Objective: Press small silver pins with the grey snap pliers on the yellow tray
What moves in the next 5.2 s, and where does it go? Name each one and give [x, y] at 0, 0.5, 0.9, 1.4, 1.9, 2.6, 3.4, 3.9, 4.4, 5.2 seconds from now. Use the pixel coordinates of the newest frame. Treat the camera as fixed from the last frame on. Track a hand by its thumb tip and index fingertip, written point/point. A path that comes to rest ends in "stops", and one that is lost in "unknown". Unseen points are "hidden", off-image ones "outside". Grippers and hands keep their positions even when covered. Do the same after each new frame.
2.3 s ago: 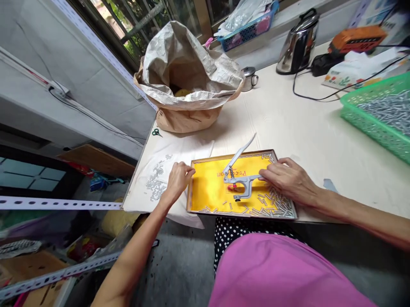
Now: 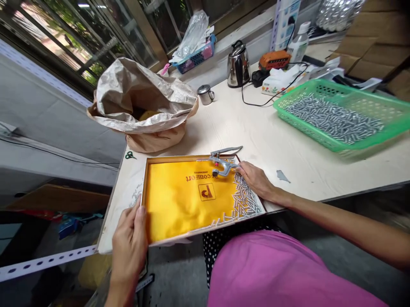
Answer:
yellow tray: [195, 198] [218, 157] [238, 120] [266, 69] [285, 63] [328, 27] [365, 21] [230, 76] [236, 135] [241, 179]
grey snap pliers: [225, 164] [255, 159] [313, 174] [299, 176] [295, 174] [294, 172] [294, 170] [296, 173] [254, 158] [224, 185]
white cloth: [127, 196] [127, 196] hidden hidden hidden hidden hidden hidden hidden [144, 209]
batch of silver pins: [244, 201] [274, 163] [304, 124] [353, 60] [367, 64] [385, 55] hidden hidden hidden hidden
right hand: [237, 169]/[239, 174] [268, 164]/[264, 169] [334, 187]/[325, 188] [323, 186]/[314, 183] [319, 184]/[311, 183] [317, 182]/[311, 181] [317, 182]/[309, 181] [318, 183]/[310, 183] [276, 162]/[278, 166] [237, 186]/[241, 184]

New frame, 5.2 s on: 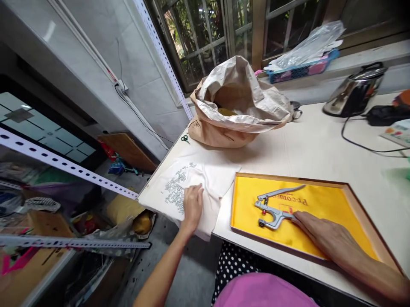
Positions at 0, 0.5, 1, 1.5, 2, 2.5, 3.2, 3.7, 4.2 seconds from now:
yellow tray: [302, 217] [302, 217] [302, 217] [302, 217] [302, 217] [327, 235] [290, 220] [279, 214] [272, 208]
grey snap pliers: [275, 212] [275, 212] [275, 212] [275, 212] [275, 212] [275, 212] [275, 212] [258, 210] [261, 207]
white cloth: [186, 188] [188, 184] [191, 185] [194, 187] [195, 186] [195, 186] [187, 190] [188, 181] [188, 181]
left hand: [205, 192]/[207, 188] [217, 220]/[216, 207] [215, 224]/[222, 215] [217, 225]/[226, 213] [234, 222]/[234, 218] [235, 227]/[242, 234] [208, 210]/[212, 213] [200, 201]/[201, 204] [248, 208]/[242, 208]
right hand: [294, 224]/[297, 224] [258, 172]/[262, 171] [242, 160]/[244, 157] [254, 156]/[254, 157] [256, 167]/[259, 167] [289, 180]/[283, 182] [260, 178]/[258, 177] [274, 221]/[272, 217] [276, 217]/[277, 214]

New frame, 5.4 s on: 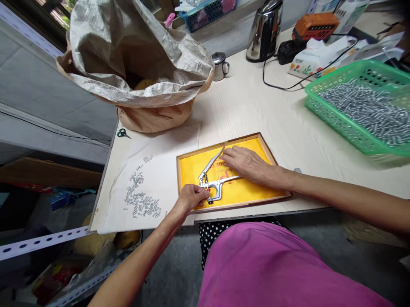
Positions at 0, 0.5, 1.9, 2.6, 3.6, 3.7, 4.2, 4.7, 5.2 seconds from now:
grey snap pliers: [216, 182] [217, 182] [220, 202] [225, 197] [212, 206] [211, 206] [211, 203] [212, 201] [218, 191]
small silver pin: [209, 194] [209, 195] [210, 211] hidden hidden hidden hidden hidden hidden
small silver pin: hidden hidden hidden hidden hidden hidden [169, 201] [194, 201] [193, 201]
left hand: [211, 193]/[206, 199] [214, 195]/[207, 201] [213, 209]/[209, 217] [224, 198]/[224, 182] [189, 200]/[192, 195] [164, 201]/[168, 198] [167, 202]/[170, 202] [193, 204]/[197, 203] [197, 201]/[194, 200]
right hand: [225, 164]/[225, 164] [220, 156]/[220, 158] [230, 202]/[231, 179] [231, 198]/[228, 183] [225, 173]/[222, 175] [226, 173]/[222, 175] [224, 173]/[223, 175] [222, 174]/[222, 174] [231, 165]/[231, 164]

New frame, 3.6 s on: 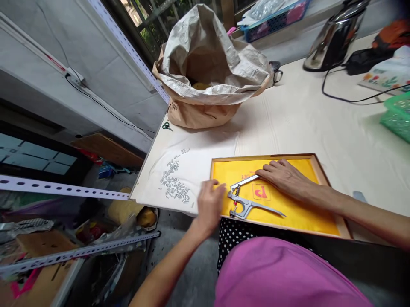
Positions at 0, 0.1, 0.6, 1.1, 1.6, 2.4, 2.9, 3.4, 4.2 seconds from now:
grey snap pliers: [246, 202] [245, 202] [245, 200] [245, 199] [255, 189] [245, 180] stops
small silver pin: hidden hidden [202, 188] [225, 195] [227, 193] [233, 187] stops
left hand: [222, 191]/[225, 188] [198, 186]/[201, 186] [200, 188]/[202, 189] [224, 197]/[227, 198] [232, 193]/[227, 193] [234, 187]/[231, 189] [236, 188]/[233, 190] stops
right hand: [263, 176]/[258, 177] [263, 176]/[258, 178] [260, 176]/[259, 178] [258, 176]/[258, 177] [273, 167]/[271, 168] [259, 158]/[258, 160] [259, 161]/[259, 159] [255, 181]/[257, 159] [256, 189]/[254, 158]

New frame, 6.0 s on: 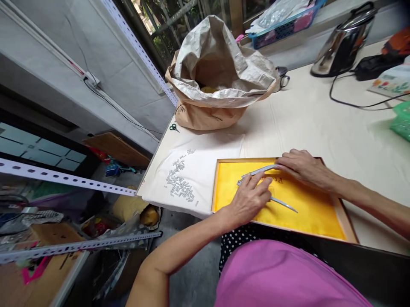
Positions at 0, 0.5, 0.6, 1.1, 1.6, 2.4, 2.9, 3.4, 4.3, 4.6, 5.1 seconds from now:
grey snap pliers: [259, 182] [258, 198] [258, 197] [256, 195] [272, 183] [261, 188] [258, 189] [256, 194] [254, 197] [255, 197] [253, 195]
small silver pin: hidden hidden hidden [232, 185] [242, 193] [245, 193] [243, 196] [241, 200] [240, 203] [241, 203] hidden
left hand: [268, 197]/[268, 196] [186, 183]/[188, 188] [185, 183]/[188, 187] [229, 185]/[231, 188] [242, 193]/[243, 194] [247, 191]/[244, 193] [245, 195]/[241, 198] [246, 199]/[241, 200] [245, 203]/[239, 204] [247, 203]/[238, 205] [245, 198]/[240, 188]
right hand: [277, 169]/[279, 170] [278, 176]/[282, 179] [276, 176]/[280, 179] [271, 173]/[276, 175] [298, 162]/[296, 164] [281, 166]/[278, 168] [275, 167]/[274, 169] [265, 195]/[264, 172] [269, 206]/[263, 175] [271, 210]/[264, 176] [268, 203]/[261, 181]

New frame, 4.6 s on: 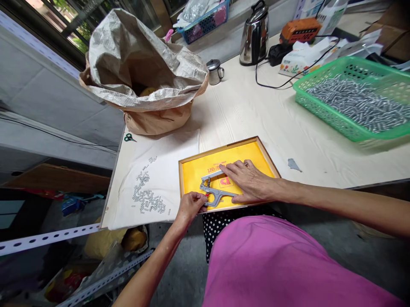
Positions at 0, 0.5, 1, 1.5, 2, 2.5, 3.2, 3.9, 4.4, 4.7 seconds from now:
grey snap pliers: [216, 189] [214, 187] [215, 177] [224, 176] [224, 180] [218, 184] [214, 185] [215, 189] stops
small silver pin: hidden hidden hidden hidden hidden [187, 194] [207, 195] stops
left hand: [212, 196]/[206, 201] [209, 193]/[203, 185] [217, 180]/[212, 171] [226, 185]/[226, 182] [170, 209]/[169, 212] [185, 196]/[186, 197] [210, 192]/[207, 196] [209, 197]/[206, 199] stops
right hand: [231, 196]/[218, 168] [228, 190]/[218, 172] [221, 175]/[221, 174] [223, 172]/[227, 165] [234, 158]/[239, 158] [224, 161]/[230, 161] [217, 161]/[224, 160] [225, 196]/[214, 165] [227, 191]/[216, 167] [230, 189]/[218, 169]

